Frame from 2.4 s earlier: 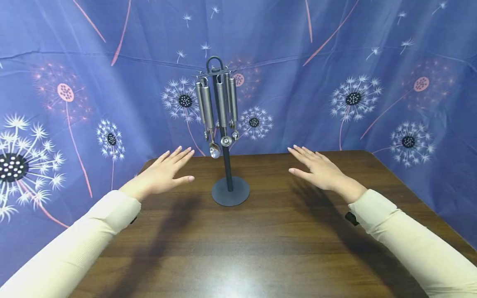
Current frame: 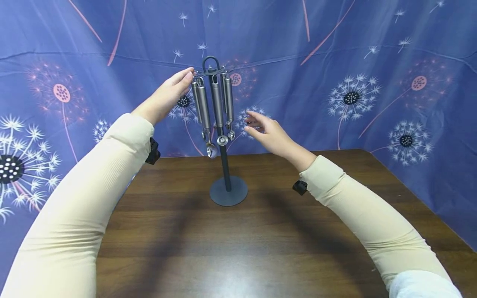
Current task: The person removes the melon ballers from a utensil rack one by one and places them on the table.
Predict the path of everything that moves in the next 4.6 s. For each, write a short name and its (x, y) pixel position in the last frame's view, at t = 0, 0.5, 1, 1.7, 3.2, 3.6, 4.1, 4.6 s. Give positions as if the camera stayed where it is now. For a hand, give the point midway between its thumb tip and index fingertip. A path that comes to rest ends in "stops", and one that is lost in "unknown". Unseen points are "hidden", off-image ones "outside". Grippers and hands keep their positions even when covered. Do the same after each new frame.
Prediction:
steel melon baller: (230, 108) (230, 108) (230, 109) (231, 109) (249, 115) (252, 122) (254, 133) (256, 144)
right hand: (249, 118) (240, 111) (236, 109) (235, 109) (254, 116) (256, 124) (258, 135) (259, 145)

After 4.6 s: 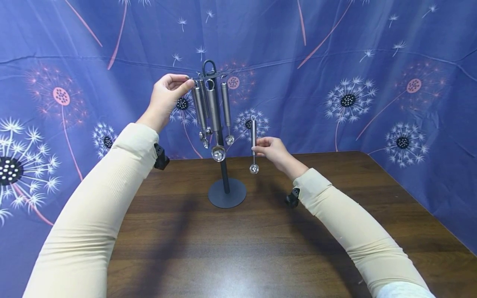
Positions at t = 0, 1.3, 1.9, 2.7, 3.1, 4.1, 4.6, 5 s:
steel melon baller: (254, 146) (258, 158) (260, 163) (261, 171) (260, 176) (260, 186) stops
right hand: (257, 147) (261, 159) (263, 164) (265, 173) (264, 177) (264, 186) stops

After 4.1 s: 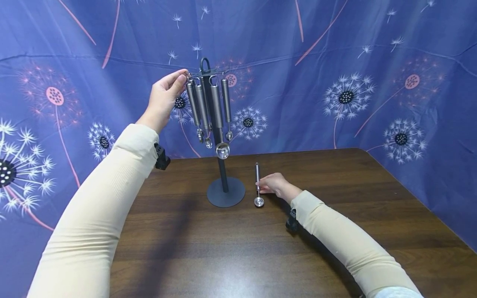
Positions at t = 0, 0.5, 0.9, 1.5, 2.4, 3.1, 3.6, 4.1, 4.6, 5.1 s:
right hand: (262, 185) (263, 187) (262, 187) (262, 188) (263, 175) (257, 153) (251, 138) (241, 116) (233, 107) (233, 104)

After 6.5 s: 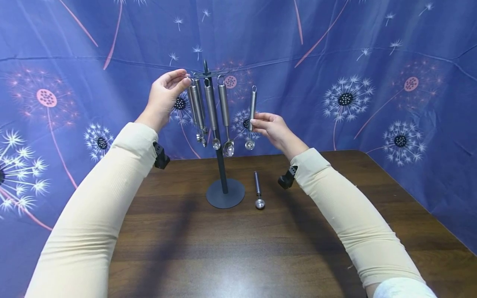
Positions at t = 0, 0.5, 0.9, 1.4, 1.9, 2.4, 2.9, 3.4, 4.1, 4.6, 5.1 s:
steel melon baller: (252, 118) (256, 124) (259, 129) (265, 138) (265, 150) (267, 165) (267, 178) (267, 183) (267, 189) stops
right hand: (256, 118) (260, 122) (263, 128) (269, 136) (270, 148) (270, 164) (271, 176) (272, 183) (271, 188) stops

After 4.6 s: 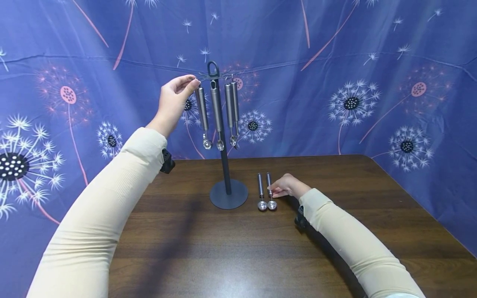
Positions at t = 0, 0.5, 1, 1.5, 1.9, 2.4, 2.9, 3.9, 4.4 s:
right hand: (275, 190) (275, 189) (278, 187) (277, 180) (275, 167) (271, 160) (267, 149) (247, 121) (240, 106)

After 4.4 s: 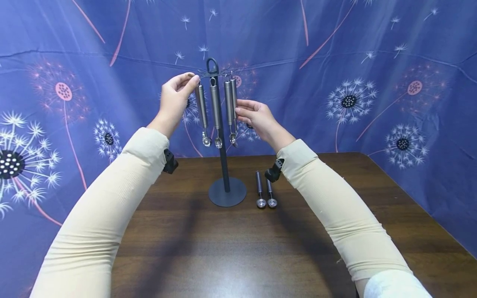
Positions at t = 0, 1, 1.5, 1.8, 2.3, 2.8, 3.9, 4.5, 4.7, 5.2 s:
large steel scoop: (235, 111) (240, 110) (248, 111) (255, 117) (262, 120) (267, 125) (276, 147) (280, 162) (280, 165) (281, 172)
right hand: (239, 104) (243, 101) (252, 104) (260, 109) (265, 112) (271, 117) (281, 139) (285, 153) (285, 157) (286, 164)

